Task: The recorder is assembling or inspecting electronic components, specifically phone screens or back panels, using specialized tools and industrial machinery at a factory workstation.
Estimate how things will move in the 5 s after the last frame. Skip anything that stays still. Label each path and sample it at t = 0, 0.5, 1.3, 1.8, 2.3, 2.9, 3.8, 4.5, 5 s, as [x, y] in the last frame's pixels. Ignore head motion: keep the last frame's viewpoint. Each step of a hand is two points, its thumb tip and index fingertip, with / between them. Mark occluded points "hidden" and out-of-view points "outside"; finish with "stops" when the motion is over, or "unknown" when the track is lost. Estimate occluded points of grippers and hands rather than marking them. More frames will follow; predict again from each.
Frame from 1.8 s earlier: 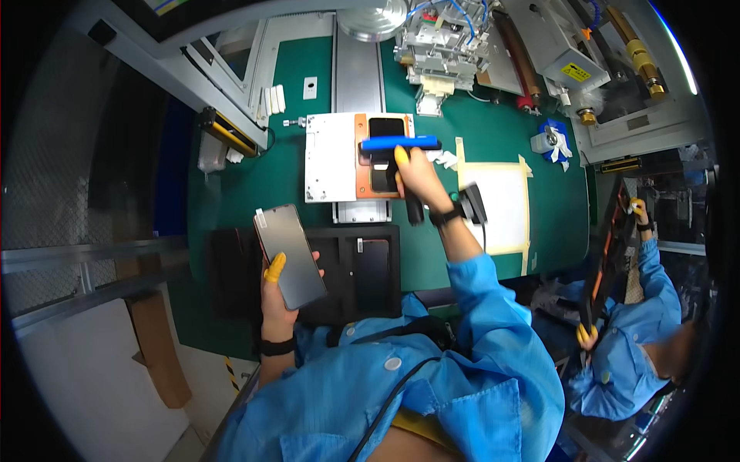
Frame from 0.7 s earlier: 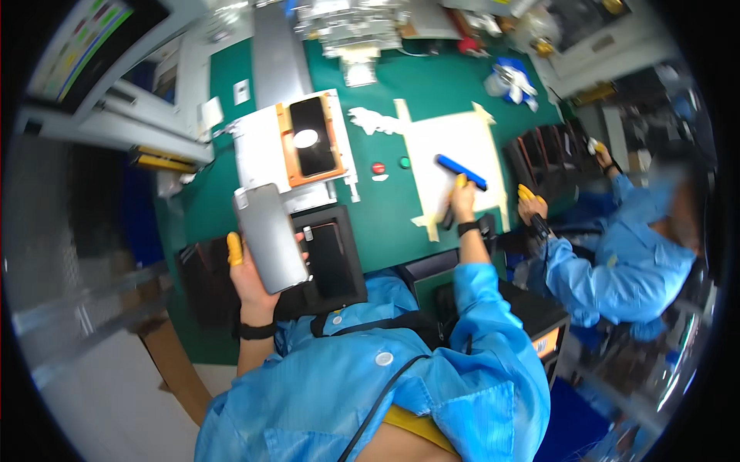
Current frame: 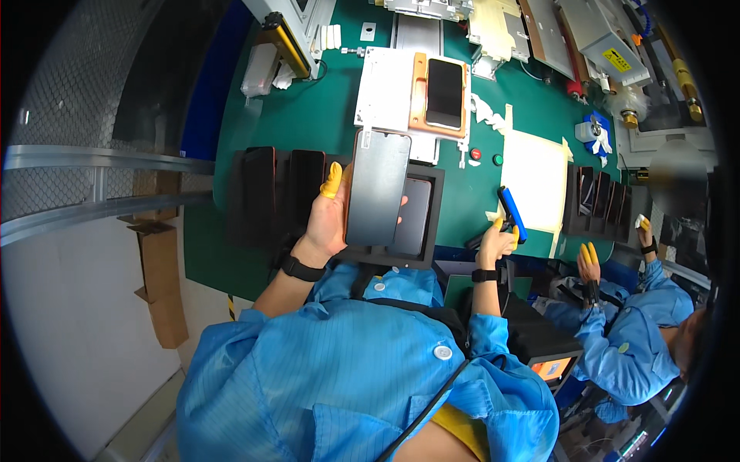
blue roller with black handle: [509, 217] [514, 221] [514, 221] [514, 221] [514, 221] [514, 221] [467, 69] [462, 95] [512, 184]
orange-edged phone: [377, 188] [360, 197] [357, 210] [355, 219] stops
orange-edged phone: [444, 94] [444, 94] [444, 94] [444, 94] [446, 100] [429, 89] [371, 156] [348, 168] [439, 149]
orange-edged phone: [306, 188] [306, 188] [323, 175] [467, 175] [474, 115] [444, 101] stops
left hand: [332, 169]/[378, 161] [358, 239]/[356, 213] [317, 135]/[325, 128] [388, 99]/[386, 97] [439, 108]/[414, 101] [412, 108]/[410, 85] [363, 174]/[354, 141] [312, 162]/[335, 154] [368, 133]/[397, 128]
right hand: [498, 219]/[513, 233] [352, 206]/[351, 195] [348, 199]/[352, 186] [487, 187]/[489, 173] [489, 135]/[491, 121] [458, 121]/[461, 107] [459, 74]/[458, 89] [456, 102]/[457, 116] [508, 182]/[508, 190]

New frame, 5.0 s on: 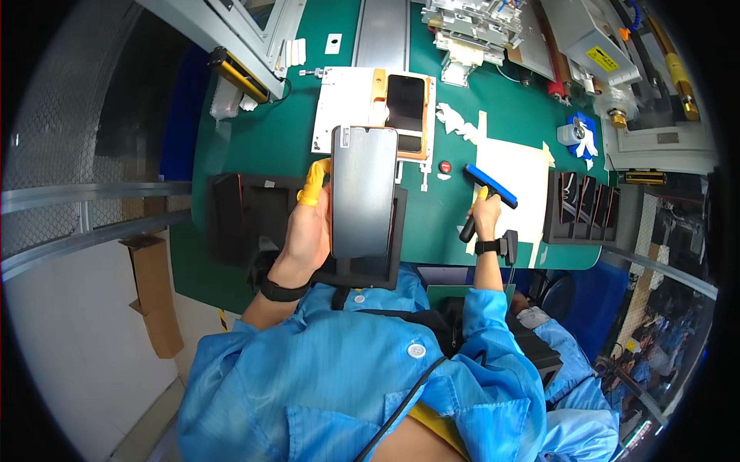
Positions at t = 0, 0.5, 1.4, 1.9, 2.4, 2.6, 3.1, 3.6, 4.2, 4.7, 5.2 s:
blue roller with black handle: [488, 191] [488, 218] stops
orange-edged phone: [363, 192] [452, 204] [313, 255] [310, 243] [360, 254] [360, 248] [370, 246] [365, 242] [218, 191] [176, 297] hidden
left hand: [311, 165]/[347, 153] [343, 169]/[375, 157] [340, 211]/[351, 204] [322, 162]/[322, 153] [295, 98]/[294, 89] [294, 90]/[289, 81] [294, 82]/[290, 78] [301, 60]/[306, 55] [245, 219]/[288, 212] [182, 307]/[193, 286] unknown
right hand: [484, 188]/[486, 196] [484, 216]/[480, 221] [409, 217]/[392, 205] [375, 231]/[375, 221] [409, 253]/[408, 240] [410, 250]/[410, 238] [414, 250]/[415, 236] [413, 249]/[415, 237] [302, 163]/[303, 152] [294, 57]/[296, 58] [296, 68]/[296, 69]

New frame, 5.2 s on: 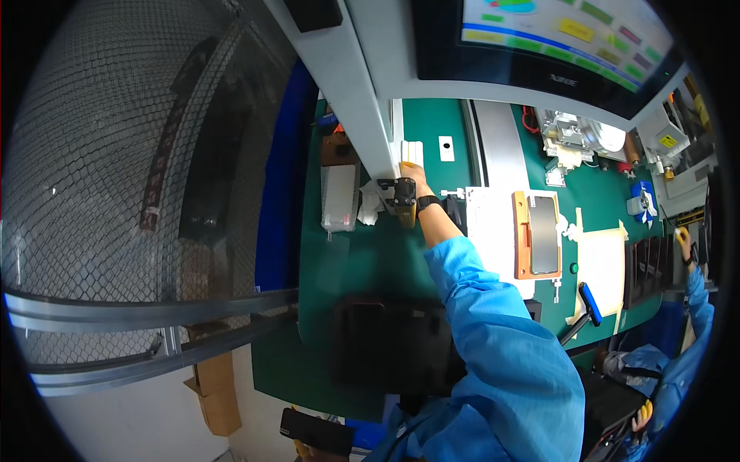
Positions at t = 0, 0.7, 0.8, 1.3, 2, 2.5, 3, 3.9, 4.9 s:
orange-edged phone: hidden hidden hidden [350, 373] [504, 362] [517, 356] [517, 349] stops
thin blade with taped handle: hidden [412, 149] [403, 145] [483, 225] [539, 370] [515, 378] [535, 345] stops
right hand: [389, 171]/[386, 170] [399, 163]/[404, 161] [396, 162]/[399, 160] [478, 250]/[475, 225] [538, 375]/[535, 370] [519, 388]/[521, 381] [540, 355]/[542, 345] [536, 356]/[537, 345] [538, 353]/[534, 345]

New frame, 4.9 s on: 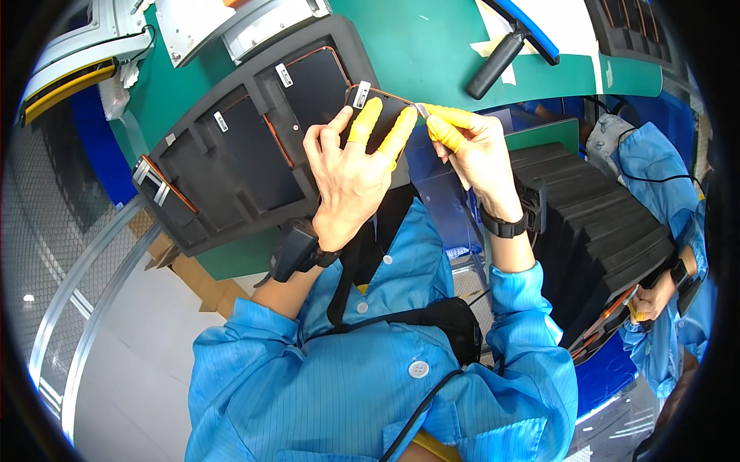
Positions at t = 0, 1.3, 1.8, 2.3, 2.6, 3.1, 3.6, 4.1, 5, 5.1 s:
blue roller with black handle: [520, 29] [520, 29] [520, 29] [520, 29] [520, 29] [514, 29] hidden outside outside outside
orange-edged phone: [378, 125] [198, 185] stops
orange-edged phone: outside outside outside outside [100, 32] [92, 127] [105, 157] [145, 186] [78, 133] [84, 127]
orange-edged phone: [168, 191] [168, 191] [131, 201] hidden hidden hidden hidden hidden hidden hidden
thin blade with taped handle: [425, 114] [420, 63] stops
left hand: [388, 141]/[406, 119] [254, 187]/[231, 167] [98, 166]/[96, 152] outside [148, 24]/[148, 9] [139, 118]/[144, 86] [148, 147]/[153, 111] [160, 183]/[181, 150] [100, 157]/[144, 64] [97, 157]/[143, 59]
right hand: [431, 123]/[420, 109] [193, 158]/[192, 149] [193, 172]/[196, 158] outside outside [514, 48]/[531, 67] outside outside outside/[530, 0] outside/[525, 8]

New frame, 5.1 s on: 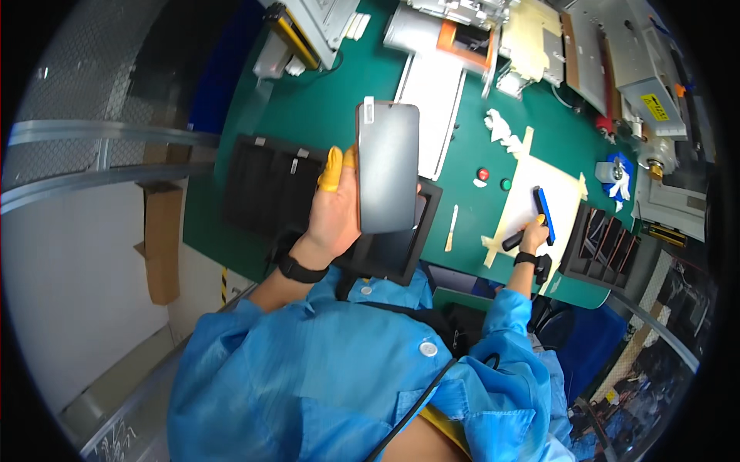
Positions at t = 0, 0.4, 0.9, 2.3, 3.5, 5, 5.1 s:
blue roller with black handle: [541, 218] [512, 234] stops
orange-edged phone: [387, 167] [354, 199] [224, 195] [247, 172] [247, 172] hidden hidden
orange-edged phone: hidden hidden hidden [637, 267] [600, 272] [403, 225] [402, 224]
black foam tray of phones: [604, 245] [604, 245] [604, 245] [604, 245] [534, 254] [324, 209] [324, 215]
left hand: [329, 148]/[381, 134] [345, 191]/[350, 162] [227, 191]/[216, 165] [227, 200]/[223, 194] [491, 245]/[493, 214] [219, 162]/[205, 135] [219, 156]/[207, 128]
right hand: [535, 215]/[530, 222] [467, 219]/[489, 222] [478, 225]/[476, 219] [554, 229]/[553, 229] [580, 273]/[580, 277] [428, 243]/[439, 233] [423, 242]/[430, 234]

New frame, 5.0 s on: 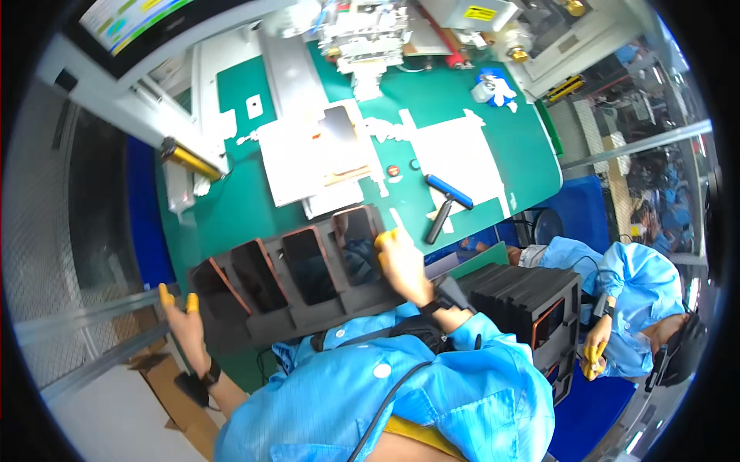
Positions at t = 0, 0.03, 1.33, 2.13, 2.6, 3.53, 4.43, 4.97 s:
blue roller with black handle: [447, 198] [447, 198] [447, 198] [452, 185] [350, 114] [444, 164] [461, 175] [451, 196]
orange-edged phone: [342, 141] [342, 141] [264, 254] [289, 241] [279, 271] [301, 248] [346, 240] [352, 265]
orange-edged phone: [358, 245] [357, 244] [361, 125] [327, 140] stops
left hand: [189, 298]/[165, 282] [188, 290]/[163, 273] [257, 263]/[252, 243] [295, 251]/[287, 228] [289, 280]/[280, 258] [259, 258]/[297, 228] [290, 249]/[338, 221] [341, 260]/[338, 246]
right hand: [390, 250]/[392, 236] [386, 252]/[387, 242] [357, 148]/[359, 133] [447, 180]/[446, 186] [346, 117]/[354, 130] [438, 164]/[441, 175] [456, 173]/[456, 184] [451, 196]/[468, 202]

